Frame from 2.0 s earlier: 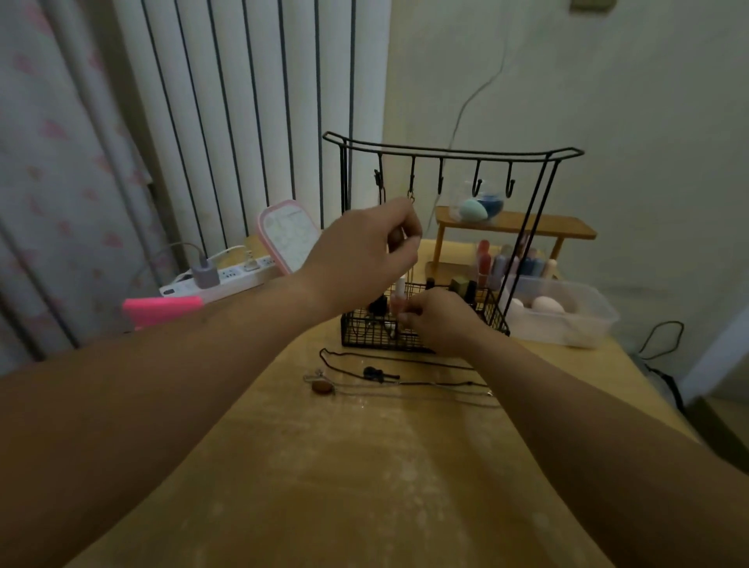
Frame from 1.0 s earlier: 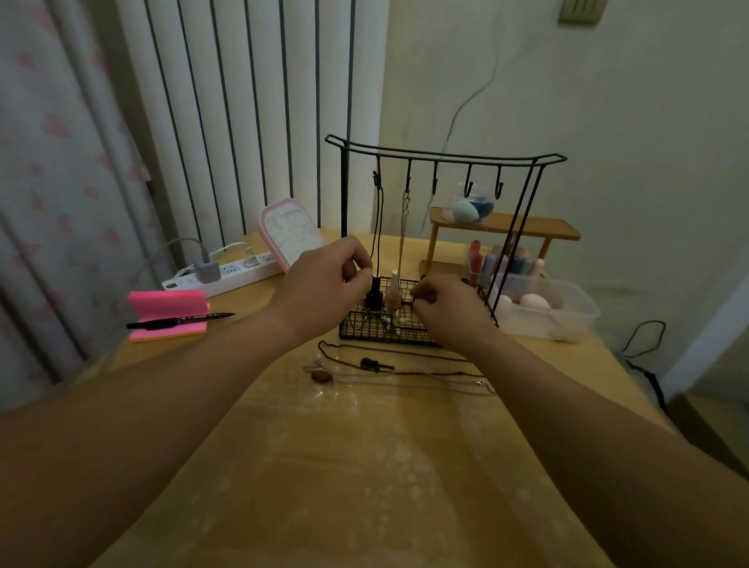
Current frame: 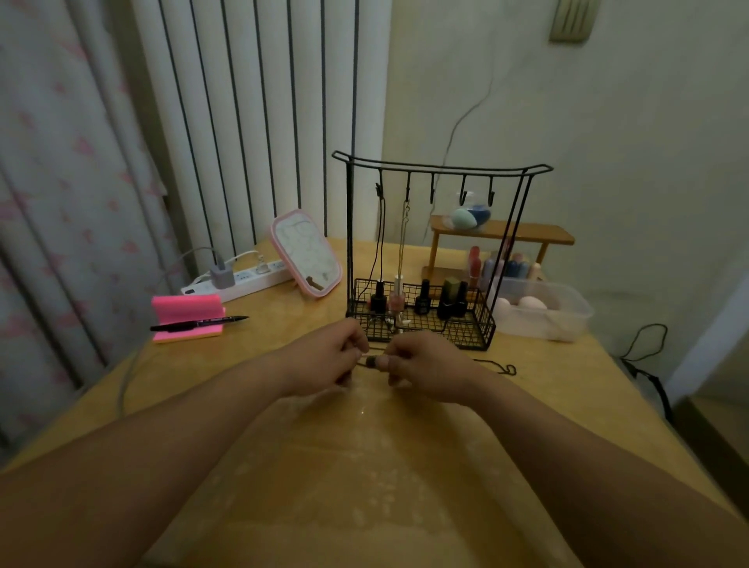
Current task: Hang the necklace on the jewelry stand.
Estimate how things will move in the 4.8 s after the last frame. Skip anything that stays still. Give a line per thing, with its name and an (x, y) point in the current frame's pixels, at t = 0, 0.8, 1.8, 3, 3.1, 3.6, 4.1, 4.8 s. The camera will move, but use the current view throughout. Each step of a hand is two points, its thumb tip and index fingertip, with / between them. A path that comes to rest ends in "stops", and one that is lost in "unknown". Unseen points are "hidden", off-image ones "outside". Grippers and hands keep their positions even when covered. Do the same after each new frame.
silver chain necklace with brown pendant: (367, 370) (401, 354) (417, 342) (408, 210) (423, 221) (442, 217) (435, 205) (439, 215)
left hand: (362, 347)/(369, 348) (357, 340)/(353, 361) (454, 269)/(456, 276) (426, 123)/(427, 119) (429, 118)/(431, 116) (434, 83)/(435, 98) (428, 96)/(441, 99) (432, 112)/(435, 118)
right hand: (375, 358)/(381, 368) (447, 354)/(447, 360) (440, 245)/(441, 264) (464, 133)/(458, 141) (458, 125)/(453, 131) (467, 113)/(462, 123) (466, 102)/(461, 112) (461, 121)/(457, 130)

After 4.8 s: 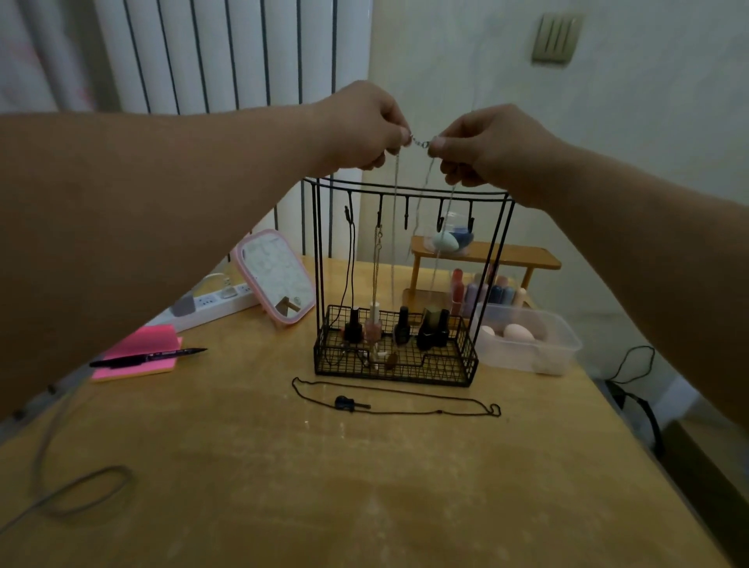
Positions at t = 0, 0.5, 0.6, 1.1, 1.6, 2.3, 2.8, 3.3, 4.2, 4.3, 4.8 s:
silver chain necklace with brown pendant: (405, 252) (394, 272) (393, 277) (392, 291) (403, 293) stops
black cord necklace with guitar pendant: (393, 402) (393, 402) (393, 402) (393, 402) (393, 402) (387, 407) (410, 397) (407, 380) (459, 260) (463, 247) (430, 235)
left hand: (405, 132)/(408, 138) (406, 167)/(408, 172) (408, 179)/(408, 183) (402, 214)/(398, 211) (393, 204)/(396, 206) (371, 412)/(366, 408) (388, 362)/(390, 384) (435, 351)/(440, 324) (450, 105)/(452, 127) (460, 89)/(460, 112) (447, 99)/(445, 116)
right hand: (436, 142)/(433, 151) (412, 176)/(414, 178) (409, 188)/(412, 191) (413, 222)/(415, 220) (452, 227)/(444, 222) (402, 410)/(406, 410) (438, 373)/(440, 377) (430, 282)/(429, 303) (509, 118)/(501, 133) (515, 99)/(508, 115) (498, 113)/(494, 124)

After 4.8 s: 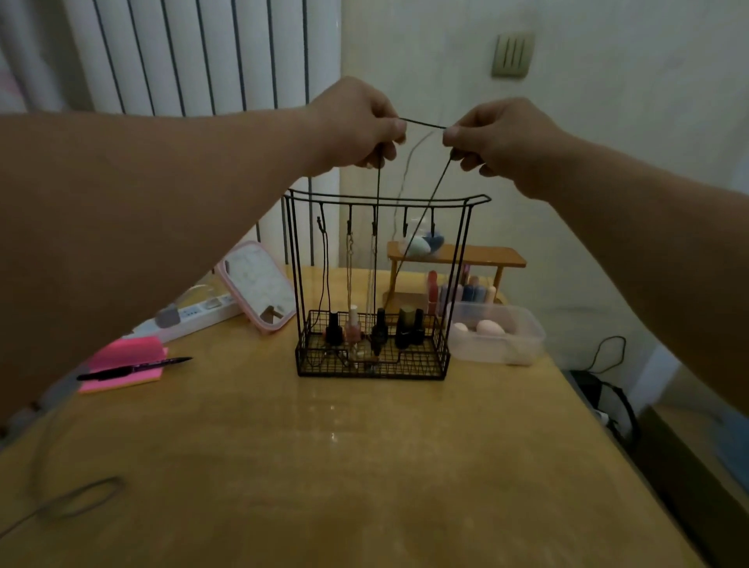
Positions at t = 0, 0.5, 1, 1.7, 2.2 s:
black cord necklace with guitar pendant: (396, 240) (420, 265) (400, 276) (401, 297) (401, 302)
left hand: (401, 120)/(401, 134) (406, 160)/(407, 168) (394, 172)/(393, 181) (403, 223)/(390, 222) (389, 246)/(387, 249)
right hand: (446, 130)/(446, 140) (445, 168)/(444, 174) (424, 181)/(424, 187) (415, 235)/(424, 236) (422, 284)/(422, 285)

